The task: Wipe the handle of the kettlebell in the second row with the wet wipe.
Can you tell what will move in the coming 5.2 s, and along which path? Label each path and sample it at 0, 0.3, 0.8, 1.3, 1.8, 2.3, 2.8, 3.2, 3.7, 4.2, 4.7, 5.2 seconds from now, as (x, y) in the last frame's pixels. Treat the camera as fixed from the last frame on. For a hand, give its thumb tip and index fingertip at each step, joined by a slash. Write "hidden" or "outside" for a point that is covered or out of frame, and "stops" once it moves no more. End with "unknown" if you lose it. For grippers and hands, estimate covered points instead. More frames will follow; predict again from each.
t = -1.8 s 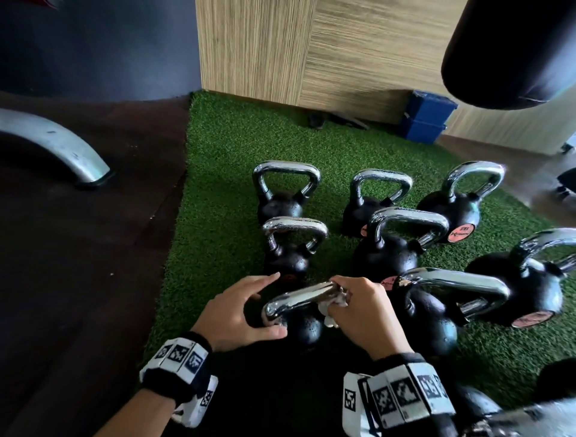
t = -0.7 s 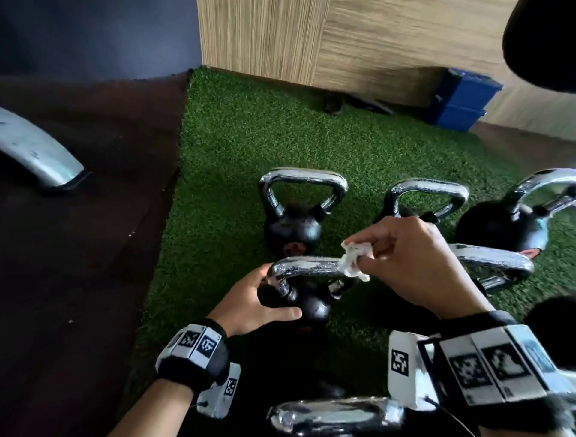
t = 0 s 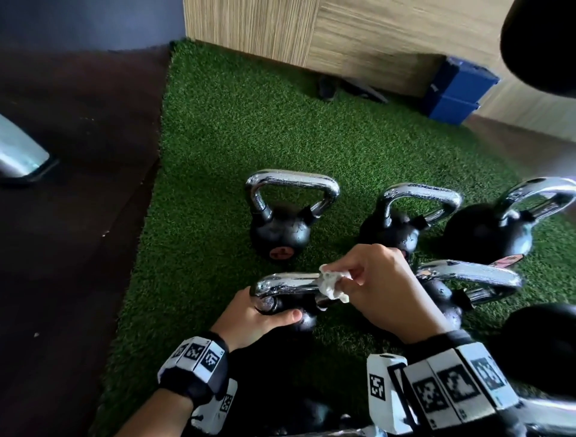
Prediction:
white wet wipe: (332, 284) (350, 290) (334, 308) (313, 254) (303, 267) (294, 283) (264, 293) (253, 305) (259, 297) (281, 274) (286, 263) (296, 268)
small black kettlebell with chrome handle: (290, 302) (291, 302) (293, 303) (302, 307) (302, 307) (303, 304) (300, 305) (298, 305) (300, 302) (298, 293) (296, 291) (298, 295)
left hand: (302, 315)/(301, 287) (300, 315)/(297, 288) (300, 316)/(295, 290) (265, 221)/(280, 222) (301, 260)/(305, 243) (290, 276)/(299, 262) (254, 296)/(259, 276) (247, 309)/(251, 290) (265, 297)/(261, 292) (278, 274)/(280, 263) (283, 259)/(283, 249) (297, 272)/(295, 260)
right hand: (334, 282)/(324, 269) (344, 284)/(336, 277) (339, 305)/(339, 309) (312, 261)/(322, 245) (332, 283)/(345, 233) (310, 318)/(318, 299) (311, 318)/(320, 301) (310, 317)/(320, 302) (331, 329)/(341, 322) (301, 304)/(293, 292) (283, 305)/(287, 303) (285, 305)/(283, 298)

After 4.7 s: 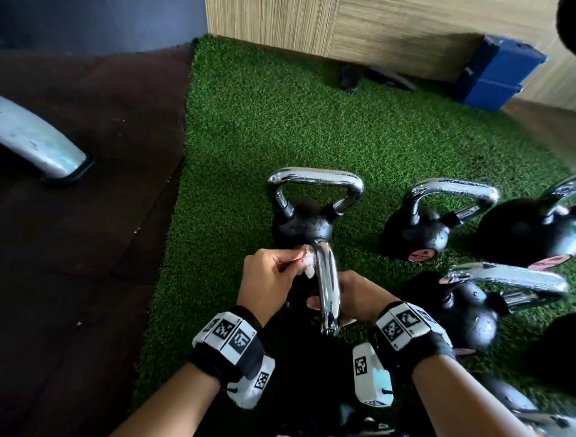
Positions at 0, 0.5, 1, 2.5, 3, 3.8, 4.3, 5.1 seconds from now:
white wet wipe: (309, 261) (319, 268) (320, 334) (353, 241) (330, 275) (316, 244) (308, 266) (301, 304)
small black kettlebell with chrome handle: (319, 290) (321, 294) (319, 292) (312, 293) (311, 292) (302, 284) (301, 282) (295, 275)
left hand: (305, 257)/(305, 248) (320, 273)/(318, 260) (320, 337)/(319, 321) (295, 340)/(292, 251) (324, 329)/(330, 258) (316, 323)/(313, 278) (317, 321)/(312, 271) (307, 318)/(317, 289)
right hand: (305, 304)/(309, 302) (308, 304)/(306, 297) (304, 304)/(314, 303) (352, 247)/(357, 231) (326, 276)/(328, 277) (330, 243)/(313, 231) (322, 261)/(309, 251) (301, 309)/(311, 303)

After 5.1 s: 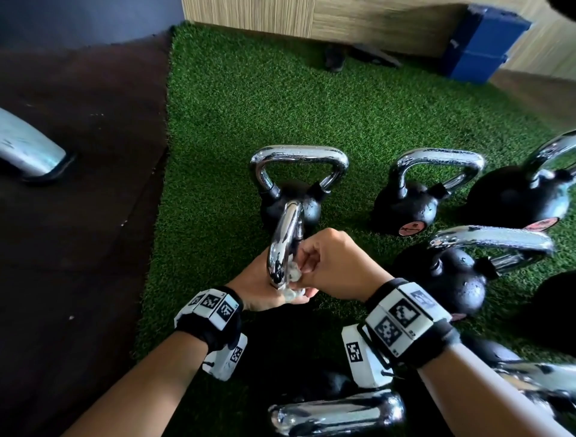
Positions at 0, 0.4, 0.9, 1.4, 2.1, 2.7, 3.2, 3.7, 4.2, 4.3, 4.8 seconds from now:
white wet wipe: (292, 280) (303, 293) (306, 289) (292, 251) (295, 247) (331, 242) (347, 260) (347, 258) (363, 126) (351, 126) (332, 135)
small black kettlebell with chrome handle: (286, 255) (295, 264) (298, 269) (300, 269) (305, 269) (303, 272) (307, 269) stops
left hand: (300, 296)/(309, 267) (312, 306)/(316, 239) (311, 315)/(314, 241) (310, 314)/(318, 253) (311, 312)/(309, 244) (314, 303)/(284, 233) (294, 286)/(284, 279) (291, 294)/(288, 278) (287, 206)/(252, 183) (295, 202)/(263, 183) (296, 211)/(276, 189)
right hand: (292, 285)/(301, 278) (299, 285)/(295, 287) (297, 278)/(288, 273) (299, 263)/(301, 251) (310, 248)/(318, 253) (330, 242)/(305, 217) (345, 253)/(343, 252) (354, 253)/(346, 251) (353, 126)/(356, 114) (342, 123)/(340, 115) (331, 130)/(328, 123)

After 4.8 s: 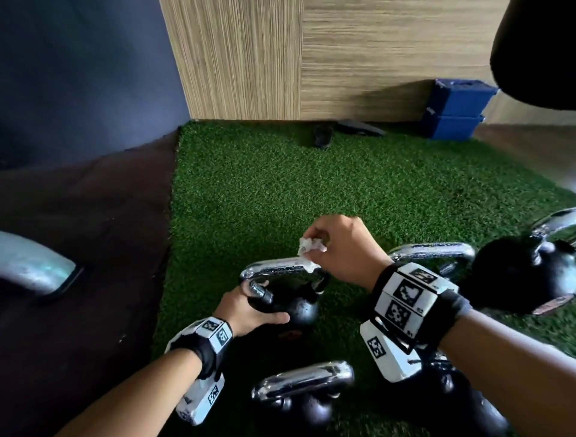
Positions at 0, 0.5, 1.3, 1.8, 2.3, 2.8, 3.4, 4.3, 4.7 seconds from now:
white wet wipe: (311, 252) (287, 263) (335, 266) (329, 294) (305, 224) (280, 247) (281, 264) (238, 279) (247, 301)
left hand: (287, 318)/(268, 290) (285, 320)/(267, 294) (284, 318)/(266, 284) (271, 332)/(260, 301) (251, 214)/(260, 220) (273, 240)/(279, 233) (275, 261)/(284, 254) (236, 288)/(237, 274) (254, 303)/(253, 297)
right hand: (309, 249)/(306, 242) (289, 253)/(287, 252) (330, 258)/(329, 258) (328, 283)/(324, 282) (312, 231)/(316, 203) (284, 251)/(294, 213) (307, 303)/(313, 289) stops

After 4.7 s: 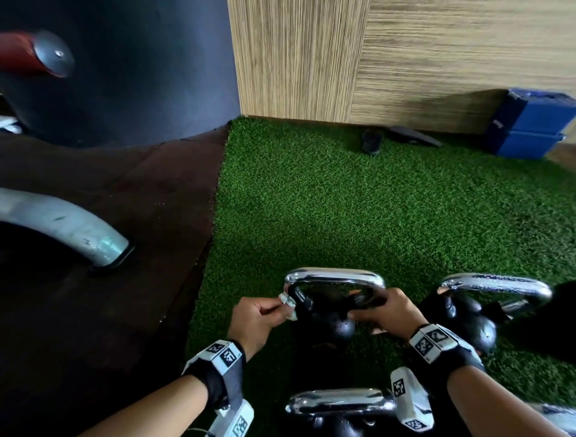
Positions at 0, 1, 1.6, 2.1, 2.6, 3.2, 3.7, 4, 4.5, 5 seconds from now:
white wet wipe: (288, 305) (323, 275) (332, 251) (338, 284) (324, 333) (322, 303) (322, 249) (327, 242) (349, 270) (344, 258)
left hand: (295, 308)/(293, 302) (326, 278)/(322, 272) (328, 258)/(330, 247) (330, 285)/(331, 276) (322, 335)/(325, 323) (323, 304)/(325, 293) (313, 250)/(321, 245) (314, 244)/(321, 240) (349, 351)/(324, 275) (343, 342)/(326, 273)
right hand: (347, 317)/(353, 303) (335, 309)/(339, 291) (333, 314)/(332, 298) (336, 312)/(333, 300) (335, 315)/(334, 296) (354, 290)/(353, 282) (324, 257)/(322, 230) (330, 244)/(330, 229) (343, 276)/(349, 267) (340, 262)/(337, 257)

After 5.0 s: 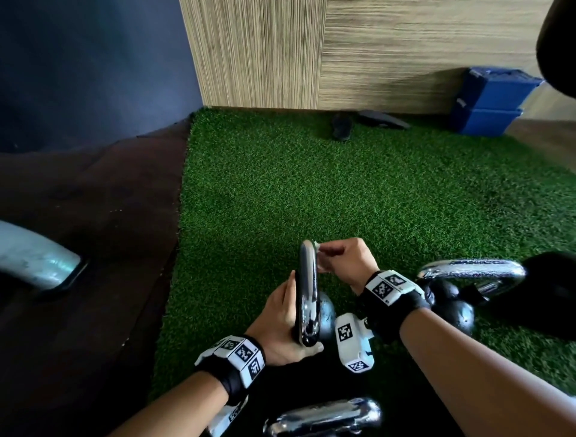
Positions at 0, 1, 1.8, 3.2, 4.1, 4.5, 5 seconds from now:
white wet wipe: (318, 255) (311, 265) (311, 304) (311, 298) (297, 270) (297, 262) (321, 285)
black kettlebell with chrome handle and red label: (311, 302) (304, 290) (300, 287) (305, 303) (306, 301) stops
left hand: (323, 345)/(300, 273) (318, 332)/(303, 260) (313, 331)/(308, 293) (306, 353)/(305, 279) (307, 352)/(298, 277) (311, 352)/(300, 278) (316, 378)/(319, 303)
right hand: (315, 259)/(310, 255) (307, 266)/(305, 255) (306, 308)/(301, 297) (312, 300)/(298, 295) (307, 273)/(318, 262) (310, 264)/(318, 262) (319, 267)/(318, 242)

